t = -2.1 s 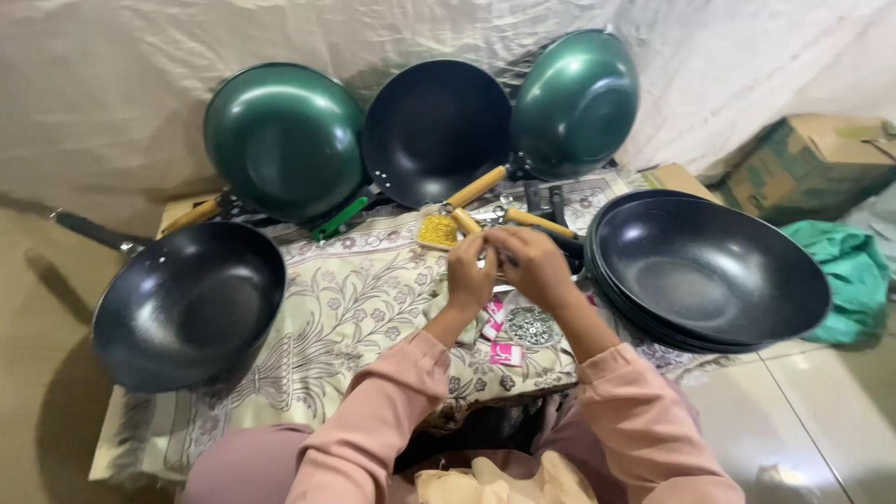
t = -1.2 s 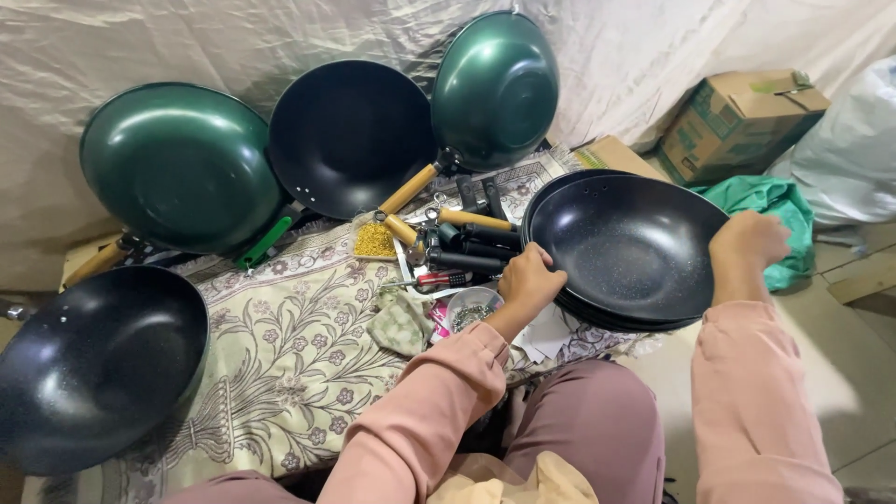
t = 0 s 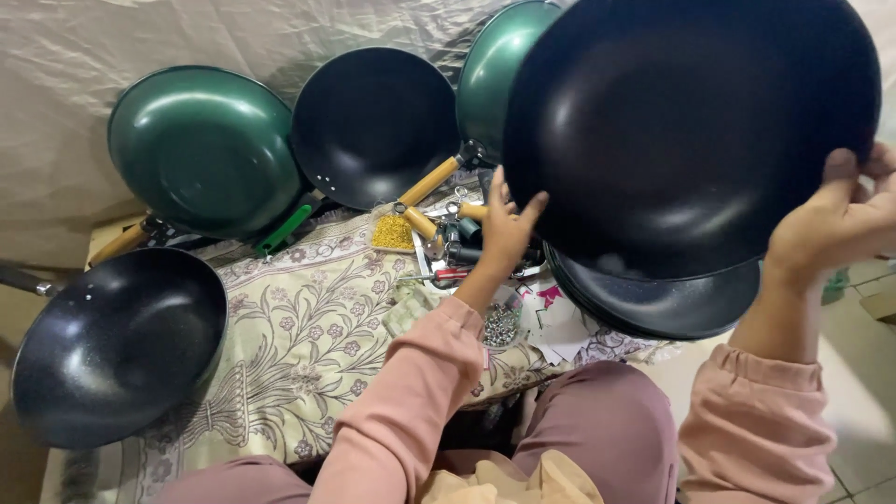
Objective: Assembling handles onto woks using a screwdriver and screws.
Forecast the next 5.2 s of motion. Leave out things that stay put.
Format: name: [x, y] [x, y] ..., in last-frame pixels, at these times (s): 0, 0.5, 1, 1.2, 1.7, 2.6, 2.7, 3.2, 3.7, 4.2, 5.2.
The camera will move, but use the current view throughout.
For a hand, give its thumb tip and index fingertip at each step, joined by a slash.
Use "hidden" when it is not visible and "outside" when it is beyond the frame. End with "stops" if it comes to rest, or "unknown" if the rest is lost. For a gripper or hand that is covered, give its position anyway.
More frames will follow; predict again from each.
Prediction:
black wok with green exterior and no handle: [689, 129] [469, 153] [340, 292] [342, 313] [342, 337] [344, 348] [346, 348] [336, 350] [326, 343] [328, 336] [338, 336]
left hand: [544, 199]/[499, 169] [368, 233]/[368, 223] [257, 313]/[253, 311] [263, 326]/[255, 318] [263, 330]/[247, 322] [270, 319]/[254, 288] [289, 320]/[279, 288] [417, 416]/[412, 363] [358, 448]/[376, 401] [367, 436]/[375, 386] [398, 411]/[405, 377]
right hand: [846, 158]/[860, 143] [610, 162]/[620, 150] [440, 254]/[443, 237] [433, 278]/[440, 266] [429, 318]/[439, 312] [427, 305]/[418, 272] [427, 306]/[416, 276] [428, 319]/[413, 276] [416, 308]/[410, 268] [431, 308]/[415, 299] [438, 348]/[429, 333]

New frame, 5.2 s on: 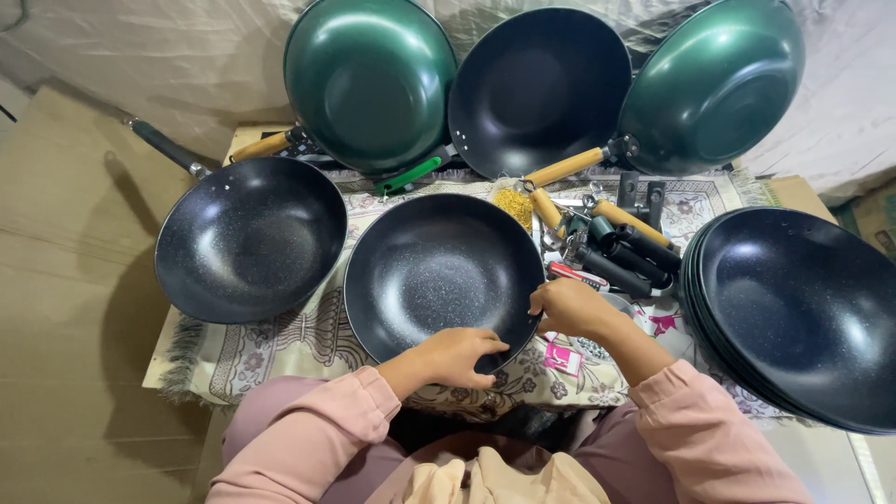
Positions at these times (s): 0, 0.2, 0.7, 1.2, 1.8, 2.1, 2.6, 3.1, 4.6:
silver metal handle bracket: [574, 246] [574, 246] [574, 246] [574, 246] [574, 246] [572, 241] [564, 233] [548, 232] [503, 286]
left hand: [493, 381]/[503, 350] [488, 381]/[502, 347] [525, 279]/[528, 270] [559, 231]/[547, 224] [562, 231]/[555, 229] [568, 224]/[561, 223] [564, 209]/[561, 214] [532, 227]/[537, 230] [493, 282]/[506, 284]
right hand: [541, 333]/[535, 314] [541, 333]/[535, 313] [586, 264]/[587, 243] [582, 260]/[582, 230] [601, 247]/[604, 236] [601, 268]/[611, 256] [610, 258]/[619, 249] [588, 223]/[582, 207] [497, 283]/[500, 280]

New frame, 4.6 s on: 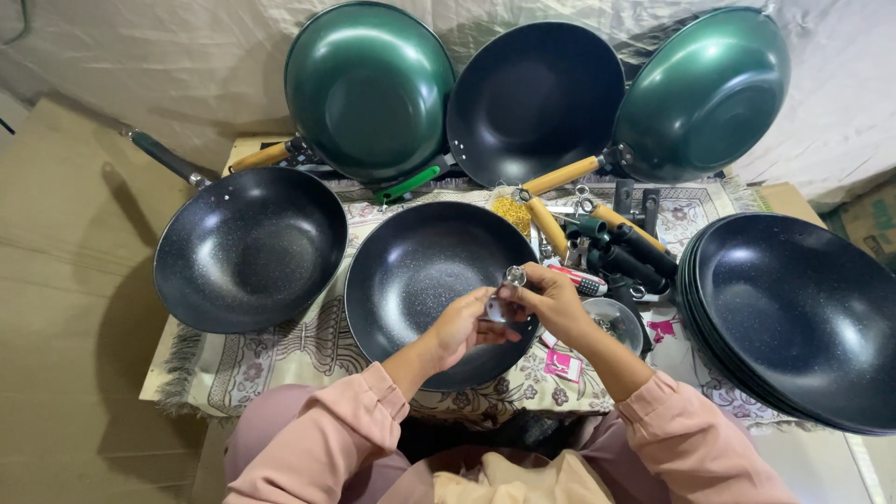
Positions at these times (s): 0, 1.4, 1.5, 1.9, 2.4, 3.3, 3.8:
black wok with green exterior and no handle: [440, 294] [440, 294] [440, 294] [443, 295] [459, 288] [476, 287] [458, 293]
silver metal handle bracket: [505, 295] [520, 294] [528, 294] [532, 291] [560, 248] [529, 197] [503, 252]
left hand: [495, 292]/[508, 294] [500, 304]/[498, 296] [511, 319]/[507, 312] [523, 364]/[520, 334] [525, 346]/[523, 324] [497, 258]/[483, 260] [460, 235]/[453, 253]
right hand: [499, 293]/[503, 290] [523, 301]/[521, 294] [532, 298]/[532, 294] [533, 296]/[536, 294] [550, 245]/[544, 247] [537, 194]/[525, 204] [504, 244]/[498, 247]

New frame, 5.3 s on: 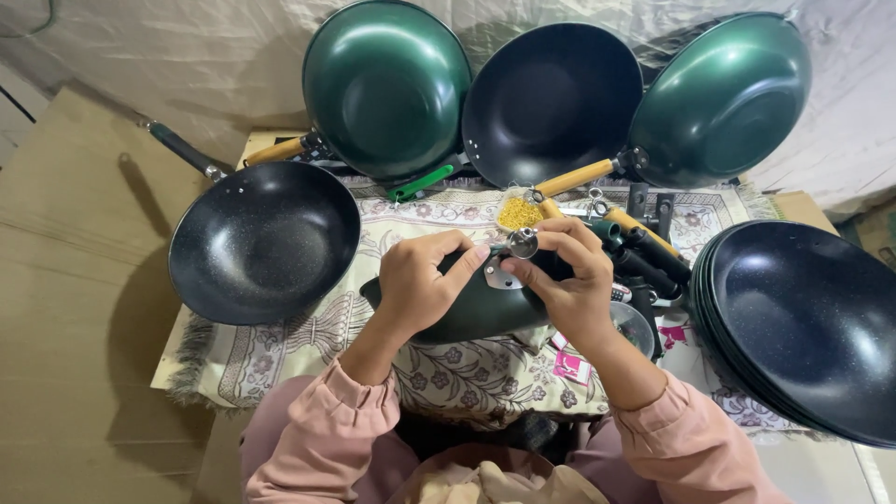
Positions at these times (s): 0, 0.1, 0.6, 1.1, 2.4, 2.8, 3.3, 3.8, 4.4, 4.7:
black wok with green exterior and no handle: [469, 305] [470, 305] [472, 307] [473, 307] [480, 302] [481, 284] [482, 277] [482, 278] [481, 273] [483, 269]
silver metal handle bracket: [510, 260] [510, 260] [515, 267] [514, 264] [520, 276] [521, 277] [520, 280] [519, 280] [518, 277] [498, 247]
left hand: [482, 244]/[474, 263] [481, 246]/[473, 265] [493, 277]/[476, 270] [492, 274]/[473, 268] [501, 285]/[482, 275] [501, 283]/[485, 275] [497, 301]/[486, 278] [497, 294]/[484, 279] [504, 279]/[487, 277] [488, 254]/[474, 263]
right hand: [503, 262]/[523, 246] [505, 261]/[524, 249] [507, 263]/[525, 254] [518, 292]/[530, 243] [517, 292]/[523, 257] [523, 292]/[525, 258] [518, 291]/[521, 264] [516, 290]/[520, 264] [516, 288]/[519, 255] [566, 249]/[583, 212]

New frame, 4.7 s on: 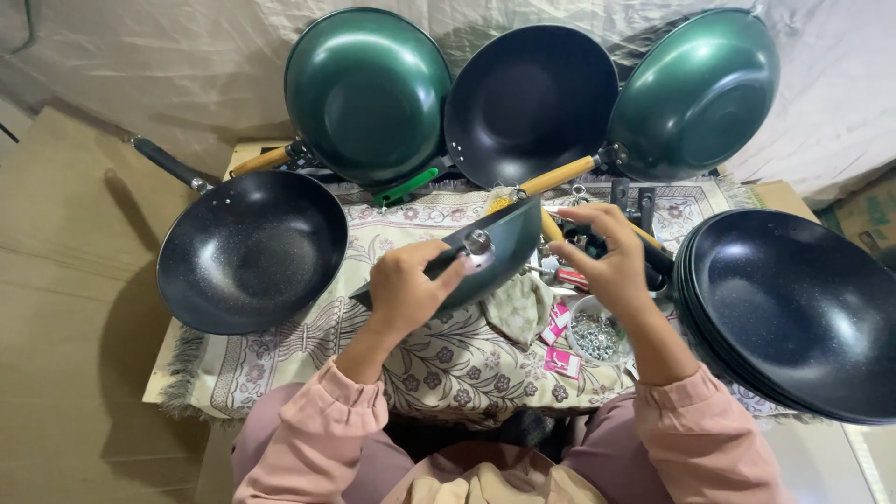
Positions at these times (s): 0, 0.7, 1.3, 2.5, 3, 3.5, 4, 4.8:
silver metal handle bracket: [477, 249] [463, 235] [465, 237] [464, 237] [473, 242] [478, 254] [485, 262] [489, 270]
small silver screw: hidden hidden hidden hidden [561, 272] [476, 221] [471, 252] hidden
left hand: [467, 256]/[455, 266] [454, 244]/[441, 251] [456, 245]/[443, 257] [457, 245]/[444, 254] [464, 248]/[448, 258] [467, 259]/[449, 270] [473, 266]/[454, 279] [480, 273]/[459, 283]
right hand: [545, 248]/[559, 211] [598, 335]/[590, 324] [593, 331]/[590, 329] [597, 332]/[592, 328] [567, 276]/[567, 265] [484, 223]/[479, 210] [476, 262]/[467, 262] [486, 282]/[474, 279]

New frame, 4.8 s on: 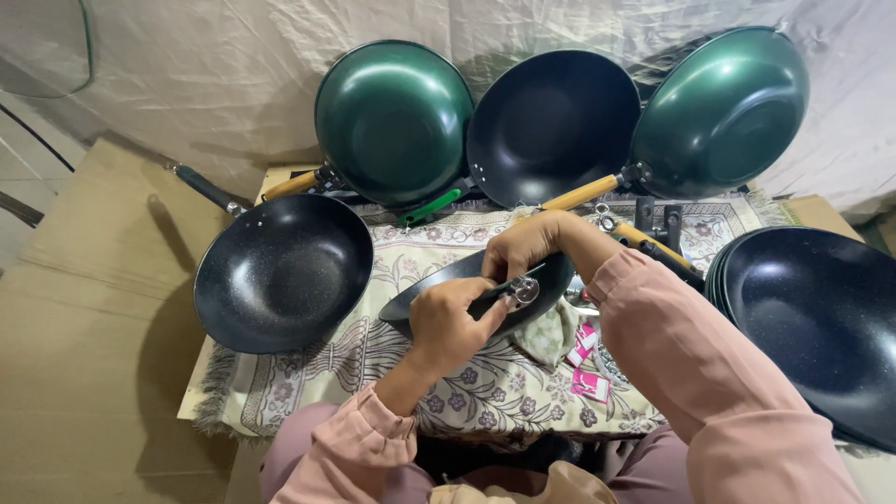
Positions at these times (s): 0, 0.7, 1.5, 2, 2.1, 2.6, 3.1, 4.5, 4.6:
silver metal handle bracket: [521, 293] [521, 291] [520, 289] [518, 290] [518, 289] [519, 284] [505, 278] [508, 293] [508, 293]
left hand: [512, 295]/[491, 305] [509, 293]/[488, 305] [508, 292]/[486, 309] [508, 293]/[487, 307] [508, 292]/[486, 307] [508, 289]/[488, 301] [496, 284]/[481, 290] [494, 315]/[495, 294] [495, 313]/[495, 292]
right hand: [516, 304]/[504, 300] [506, 293]/[496, 290] [513, 289]/[504, 293] [510, 288]/[506, 296] [506, 291]/[505, 298] [514, 276]/[525, 288] [517, 278]/[507, 275] [521, 288]/[509, 287] [524, 289]/[511, 288]

